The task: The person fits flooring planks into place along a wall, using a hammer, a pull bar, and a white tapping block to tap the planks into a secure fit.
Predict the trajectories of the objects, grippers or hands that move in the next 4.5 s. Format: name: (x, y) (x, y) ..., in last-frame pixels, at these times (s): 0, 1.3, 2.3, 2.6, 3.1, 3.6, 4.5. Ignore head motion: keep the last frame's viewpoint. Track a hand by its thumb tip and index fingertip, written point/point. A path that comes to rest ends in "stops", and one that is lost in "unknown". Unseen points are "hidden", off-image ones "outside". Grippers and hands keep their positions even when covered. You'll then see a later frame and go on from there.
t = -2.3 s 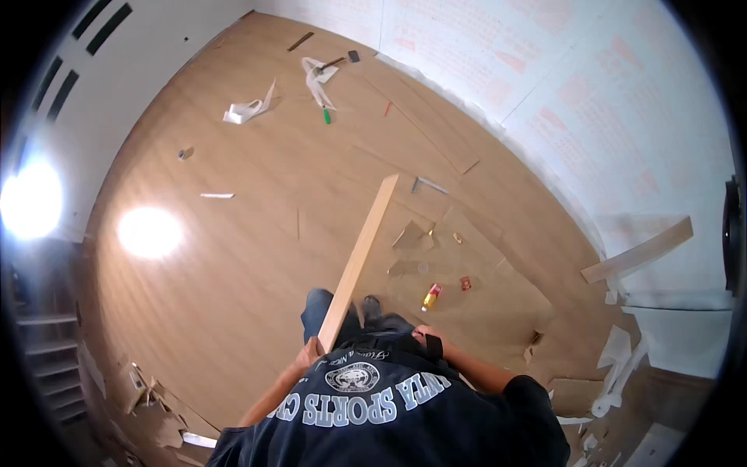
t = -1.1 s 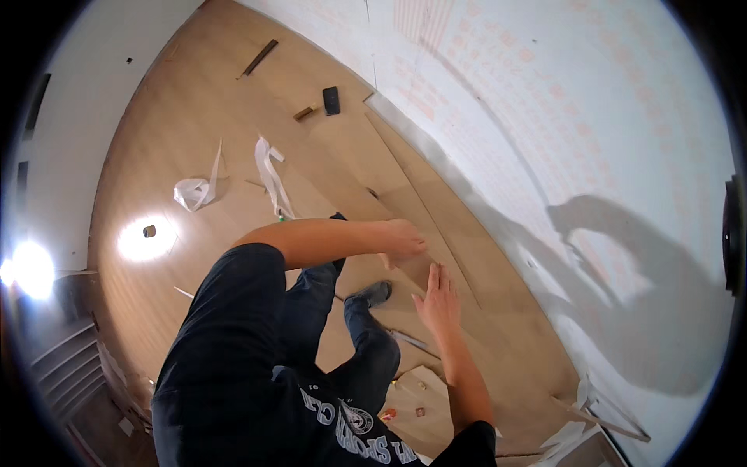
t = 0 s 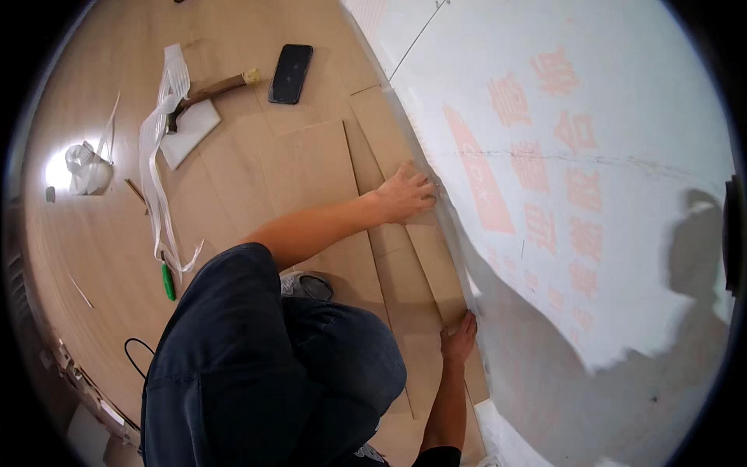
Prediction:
narrow wooden flooring plank: (425, 236) (421, 226) (421, 228) (419, 229) (418, 231) (411, 220) (416, 225)
left hand: (408, 218)/(431, 200) (402, 217)/(424, 197) (408, 216)/(423, 197) (406, 217)/(423, 198) (405, 212)/(418, 198) (390, 165)/(393, 143) (389, 163)/(397, 141)
right hand: (446, 328)/(471, 311) (439, 322)/(462, 303) (439, 319)/(462, 305) (443, 315)/(463, 303) (446, 308)/(459, 302) stops

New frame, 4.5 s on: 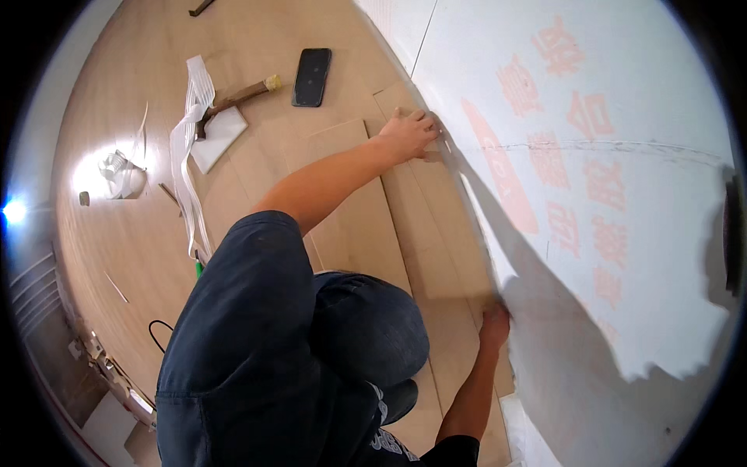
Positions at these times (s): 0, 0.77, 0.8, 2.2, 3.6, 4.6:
narrow wooden flooring plank: (458, 224) (438, 214) (439, 213) (468, 277) (470, 214) (470, 214)
wide wooden flooring plank: (360, 239) (360, 239) (360, 239) (360, 239) (358, 274) (420, 406)
left hand: (427, 157)/(434, 133) (396, 141)/(408, 122) (393, 136)/(406, 116) (388, 157)/(414, 137) (261, 250)/(269, 230) (241, 174)/(241, 148)
right hand: (485, 310)/(497, 307) (473, 296)/(491, 290) (474, 296)/(493, 290) (501, 352)/(516, 352) (390, 284)/(414, 275) (414, 320)/(431, 299)

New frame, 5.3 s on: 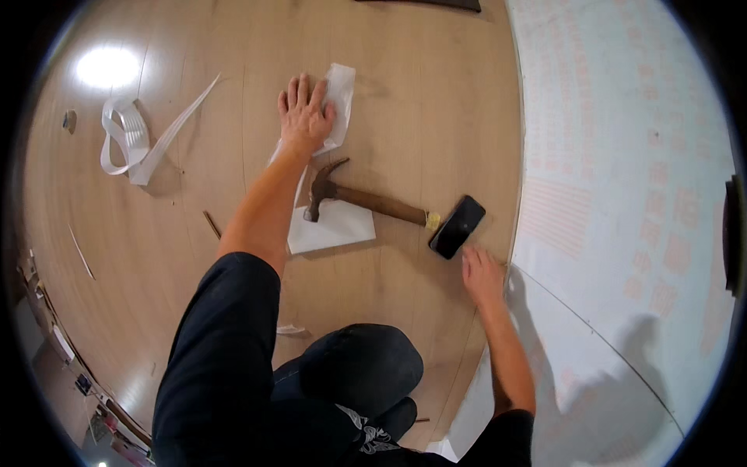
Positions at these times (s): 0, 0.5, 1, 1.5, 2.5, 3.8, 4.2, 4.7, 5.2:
claw hammer with wooden handle: (364, 200) (364, 200) (364, 200) (364, 200) (364, 200) (394, 385) (395, 419) (385, 336) (384, 349)
dark metal pull bar: (426, 2) outside (428, 62) (437, 338) (458, 369) (458, 369) (459, 324) (439, 331) (439, 336)
long white plastic strap: (286, 158) (286, 158) (286, 158) (246, 168) (270, 199) (268, 214) stops
left hand: (329, 104)/(321, 80) (328, 116)/(322, 90) (327, 109)/(322, 87) (296, 77)/(289, 54) (254, 158)/(242, 142) (439, 411)/(450, 391) (475, 331)/(481, 312) (472, 336)/(479, 315) (472, 340)/(478, 319)
right hand: (468, 260)/(468, 249) (427, 7)/outside (432, 73)/(435, 62) (440, 335)/(441, 329) (412, 386)/(426, 377) (398, 409)/(401, 401) (394, 418)/(396, 417) (400, 356)/(400, 357) (398, 368)/(404, 365)

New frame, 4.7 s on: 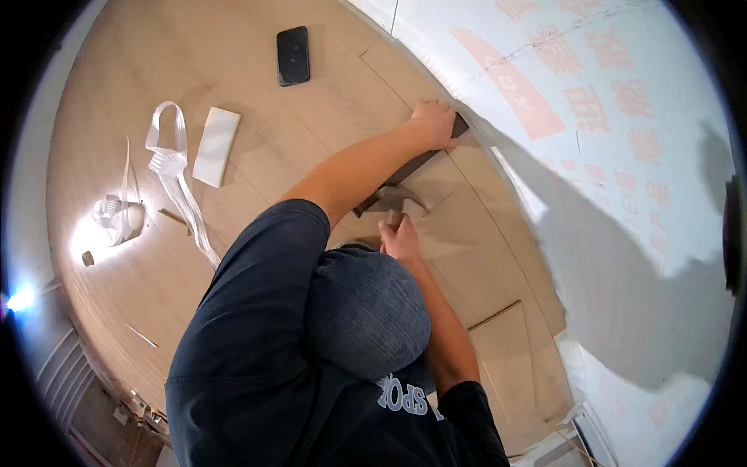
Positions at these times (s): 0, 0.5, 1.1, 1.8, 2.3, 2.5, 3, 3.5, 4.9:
claw hammer with wooden handle: (394, 224) (395, 235) (428, 217) (416, 206) (382, 195) (365, 208) (488, 319) (479, 335) (475, 340)
dark metal pull bar: (411, 165) (414, 169) (410, 170) (395, 125) (382, 132) (389, 133) (371, 132) (445, 205) (504, 293)
left hand: (454, 144)/(443, 119) (457, 148)/(446, 123) (452, 151)/(440, 126) (430, 111)/(415, 88) (420, 111)/(406, 90) (430, 115)/(417, 94) (429, 115)/(408, 95) (487, 170)/(466, 157) (525, 266)/(540, 253)
right hand: (384, 219)/(394, 224) (385, 232)/(395, 227) (407, 205)/(412, 213) (396, 199)/(402, 199) (362, 187)/(370, 192) (351, 204)/(362, 208) (478, 310)/(486, 302) (473, 332)/(480, 328) (484, 342)/(489, 338)

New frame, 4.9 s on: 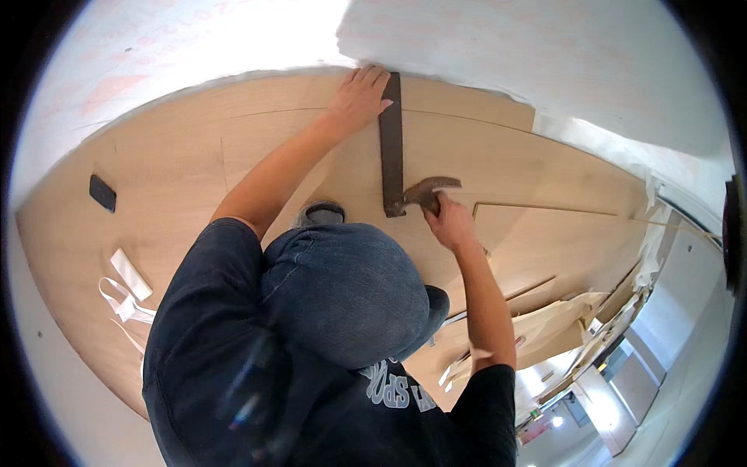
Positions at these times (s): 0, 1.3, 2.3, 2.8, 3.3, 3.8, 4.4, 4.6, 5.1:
claw hammer with wooden handle: (438, 210) (432, 192) (514, 188) (518, 165) (495, 195) (494, 208) stops
dark metal pull bar: (392, 146) (391, 146) (490, 152) stops
left hand: (388, 99)/(387, 73) (390, 107)/(391, 75) (489, 120)/(493, 93) (488, 122)/(492, 94) (488, 123)/(491, 95) (479, 126)/(488, 96) (478, 126)/(491, 103) (478, 122)/(490, 99) (412, 116)/(435, 95)
right hand: (428, 210)/(437, 199) (426, 197)/(429, 182) (511, 185)/(517, 179) (514, 162)/(516, 153) (499, 198)/(499, 187) (501, 187)/(505, 187) (554, 118)/(544, 112) (515, 140)/(513, 136) (502, 117)/(509, 101)

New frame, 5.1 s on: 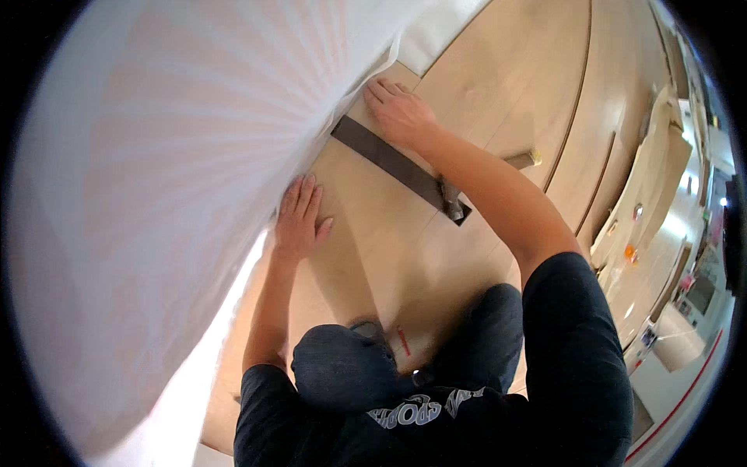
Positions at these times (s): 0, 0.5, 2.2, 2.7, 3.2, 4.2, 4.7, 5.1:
claw hammer with wooden handle: (490, 173) (482, 174) (346, 235) (321, 222) (325, 221) (329, 281) (429, 237) (429, 237)
dark metal pull bar: (397, 165) (397, 165) (397, 165) (397, 165) (397, 165) (397, 165) (426, 154) (426, 149)
left hand: (330, 216)/(319, 183) (329, 221)/(323, 189) (270, 304)/(244, 299) (265, 309)/(238, 299) (243, 343)/(223, 339) (245, 337)/(225, 334) (263, 350)/(240, 346) (254, 348)/(238, 342)
right hand: (384, 111)/(369, 88) (489, 169)/(479, 144) (352, 267)/(346, 240) (329, 249)/(323, 225) (328, 243)/(317, 221) (331, 305)/(342, 295) (452, 192)/(464, 169) (466, 183)/(475, 169)

